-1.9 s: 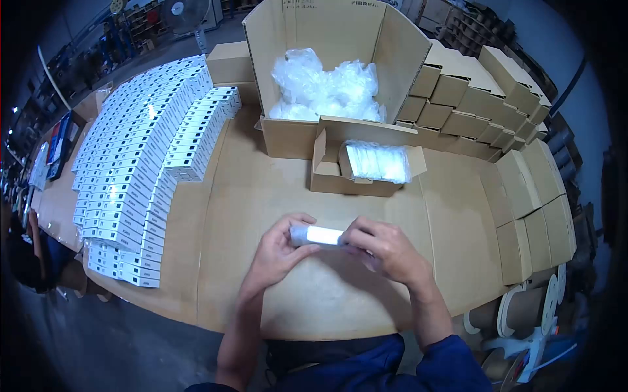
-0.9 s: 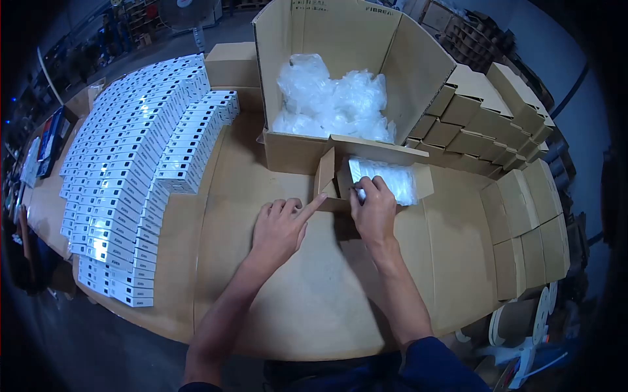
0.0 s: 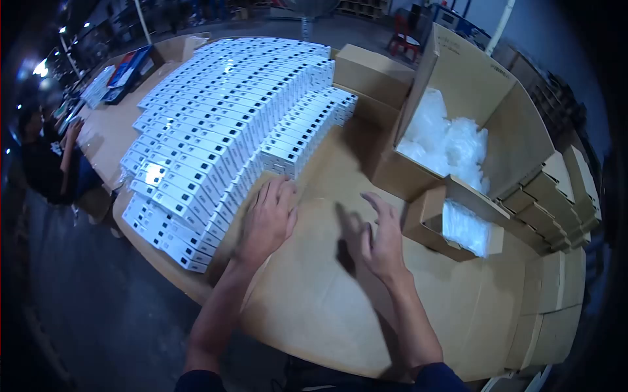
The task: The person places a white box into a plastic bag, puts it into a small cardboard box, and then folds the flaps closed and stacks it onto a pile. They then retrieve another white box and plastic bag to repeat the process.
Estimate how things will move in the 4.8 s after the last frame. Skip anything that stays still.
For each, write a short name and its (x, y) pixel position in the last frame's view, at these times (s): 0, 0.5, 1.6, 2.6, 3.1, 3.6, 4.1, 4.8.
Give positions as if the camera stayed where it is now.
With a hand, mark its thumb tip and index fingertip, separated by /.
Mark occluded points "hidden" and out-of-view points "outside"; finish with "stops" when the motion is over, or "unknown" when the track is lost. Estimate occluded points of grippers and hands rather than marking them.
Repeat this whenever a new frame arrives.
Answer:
small white box with logo: (278, 165) (275, 160) (501, 147) (485, 134) (494, 108) (530, 158) (484, 288) (469, 312)
clear plastic bag: hidden hidden hidden (459, 126) (479, 117) (502, 144) (453, 292) (444, 316)
left hand: (294, 210)/(294, 190) (273, 185)/(276, 163) (447, 138)/(458, 131) (471, 91)/(456, 88) (490, 88)/(487, 86) (506, 131)/(500, 136) (458, 289)/(436, 274) (445, 324)/(446, 320)
right hand: (371, 228)/(370, 196) (311, 177)/(302, 145) (493, 161)/(485, 152) (470, 143)/(472, 147) (479, 111)/(483, 104) (510, 159)/(507, 168) (459, 304)/(452, 302) (438, 325)/(446, 322)

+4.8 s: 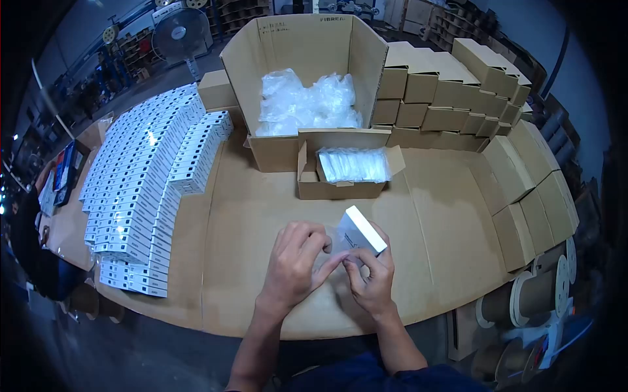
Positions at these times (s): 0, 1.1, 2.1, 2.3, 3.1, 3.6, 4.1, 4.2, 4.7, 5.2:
small white box with logo: (361, 233) (361, 241) (342, 234) (339, 237) (318, 247) (318, 261) (319, 253) (318, 256) stops
clear plastic bag: (336, 247) (317, 253) (327, 274) (328, 274) (316, 273) (317, 259) (315, 252) (315, 254) stops
left hand: (337, 254)/(325, 247) (328, 271)/(311, 245) (329, 283)/(317, 260) (330, 283)/(318, 261) (291, 260)/(302, 250) (286, 257)/(303, 244) (302, 259)/(302, 239) (304, 259)/(306, 243) (289, 250)/(303, 250) (300, 260)/(302, 239)
right hand: (344, 259)/(348, 253) (351, 263)/(349, 257) (357, 227)/(370, 212) (354, 227)/(364, 214) (339, 226)/(337, 218) (343, 242)/(337, 242) (325, 263)/(329, 241) (326, 264)/(327, 247) (339, 252)/(331, 239) (324, 268)/(321, 252)

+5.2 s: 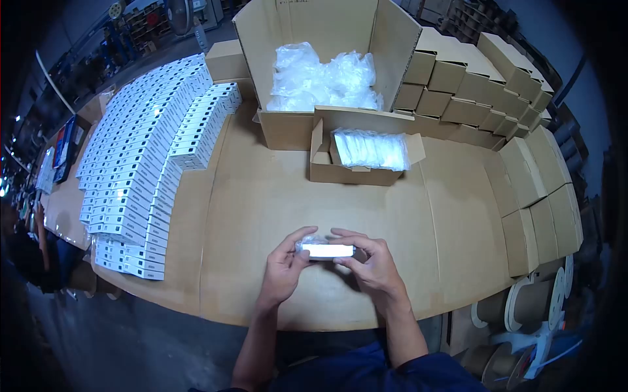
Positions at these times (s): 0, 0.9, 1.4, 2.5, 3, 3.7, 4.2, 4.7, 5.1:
small white box with logo: (327, 251) (347, 145) (339, 138) (334, 147) stops
clear plastic bag: (324, 248) (345, 143) (338, 136) (334, 147) stops
small white box with logo: hidden hidden hidden (177, 160) (175, 158) (208, 139) (358, 49) (369, 49) (358, 88)
clear plastic bag: hidden hidden hidden hidden hidden hidden (303, 71) (314, 53) (326, 144)
left hand: (309, 250)/(312, 227) (304, 208)/(301, 169) (304, 198)/(310, 160) (254, 206)/(243, 169) (187, 174)/(178, 150) (212, 176)/(213, 156) (294, 72)/(297, 68) (297, 36)/(292, 34) (280, 146)/(282, 148)
right hand: (334, 260)/(332, 243) (365, 169)/(371, 161) (343, 159)/(349, 149) (304, 177)/(317, 138) (208, 165)/(196, 135) (222, 151)/(217, 134) (355, 69)/(347, 61) (342, 61)/(357, 48) (362, 100)/(357, 115)

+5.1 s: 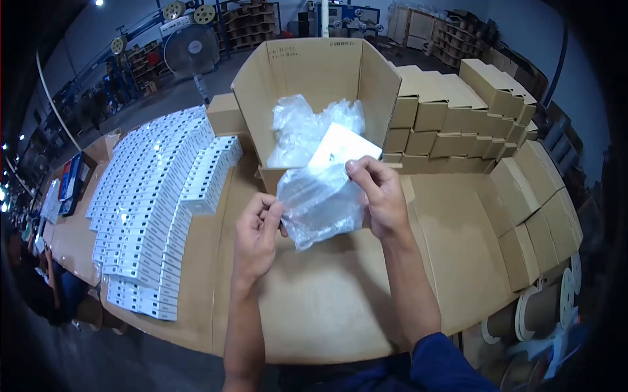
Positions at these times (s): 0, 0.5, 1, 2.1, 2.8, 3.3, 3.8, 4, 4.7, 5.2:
small white box with logo: (343, 155) (345, 268) (355, 282) (350, 288) (384, 258) (339, 281) (342, 282) (348, 276) (330, 285) (322, 280)
clear plastic bag: (320, 204) (322, 289) (328, 302) (325, 303) (332, 300) (335, 311) (331, 311) (331, 308) (330, 310) (321, 299)
left hand: (281, 207)/(282, 208) (310, 287)/(303, 277) (304, 296)/(300, 287) (312, 277)/(309, 279) (336, 314)/(323, 295) (338, 318)/(325, 295) (334, 316)/(323, 295) (334, 316)/(323, 296) (318, 305)/(320, 290) (295, 291)/(305, 279)
right hand: (348, 163)/(345, 177) (353, 274)/(342, 274) (344, 296)/(344, 292) (342, 305)/(348, 301) (395, 271)/(400, 252) (348, 282)/(367, 264) (355, 283)/(374, 264) (355, 274)/(372, 259) (333, 274)/(336, 263) (343, 289)/(345, 280)

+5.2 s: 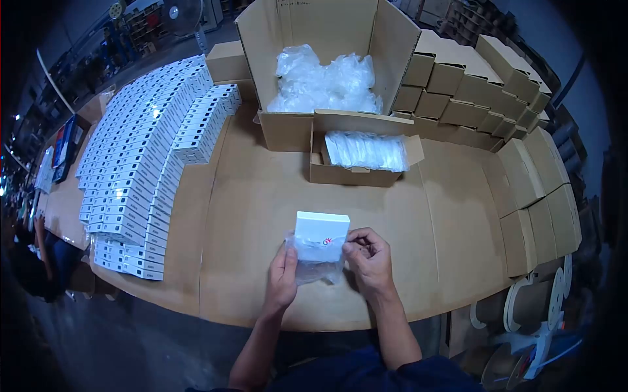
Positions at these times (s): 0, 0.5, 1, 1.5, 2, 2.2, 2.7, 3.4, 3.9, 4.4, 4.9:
small white box with logo: (321, 237) (324, 249) (325, 253) (323, 257) (320, 251) (317, 238) (330, 135) (316, 145) stops
clear plastic bag: (318, 259) (322, 245) (320, 251) (320, 254) (317, 251) (314, 238) (329, 133) (316, 145) stops
left hand: (290, 247)/(301, 235) (285, 246)/(302, 227) (303, 247)/(314, 245) (290, 242)/(299, 236) (313, 260)/(314, 248) (311, 249)/(310, 227) (295, 175)/(305, 145) (282, 178)/(290, 157) (231, 185)/(225, 157) (189, 169)/(179, 145) (186, 175)/(184, 157)
right hand: (343, 248)/(346, 239) (344, 256)/(349, 236) (347, 247)/(341, 245) (331, 266)/(328, 249) (337, 257)/(332, 239) (343, 250)/(339, 241) (335, 148)/(343, 140) (312, 164)/(317, 155) (304, 173)/(311, 141) (214, 159)/(198, 131) (202, 162)/(206, 136)

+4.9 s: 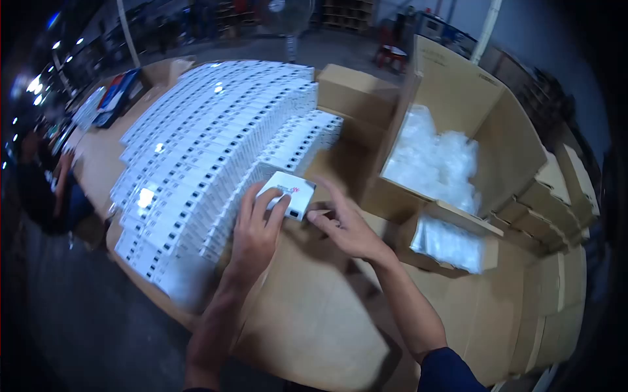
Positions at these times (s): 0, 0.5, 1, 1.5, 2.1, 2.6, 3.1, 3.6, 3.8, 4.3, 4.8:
small white box with logo: (287, 194) (494, 173) (490, 159) (510, 183) (470, 320) (426, 337) (439, 334) (437, 342) (427, 349) (433, 341) (484, 333)
clear plastic bag: hidden hidden (449, 159) (473, 192) (426, 334) (399, 344) (400, 340) (404, 355) (395, 360) (393, 333) (405, 346)
left hand: (277, 218)/(285, 199) (423, 184)/(439, 174) (443, 155)/(441, 148) (455, 196)/(447, 194) (419, 319)/(416, 308) (407, 338)/(410, 327) (384, 318)/(381, 310) (411, 341)/(409, 338) (416, 329)/(406, 334) (399, 354)/(389, 319) (399, 361)/(397, 333)
right hand: (310, 216)/(315, 181) (486, 184)/(478, 177) (465, 174)/(475, 149) (493, 194)/(490, 202) (455, 322)/(444, 326) (424, 332)/(408, 334) (414, 341)/(413, 341) (409, 353)/(414, 348) (404, 359)/(407, 354) (410, 349)/(411, 346) (479, 336)/(497, 327)

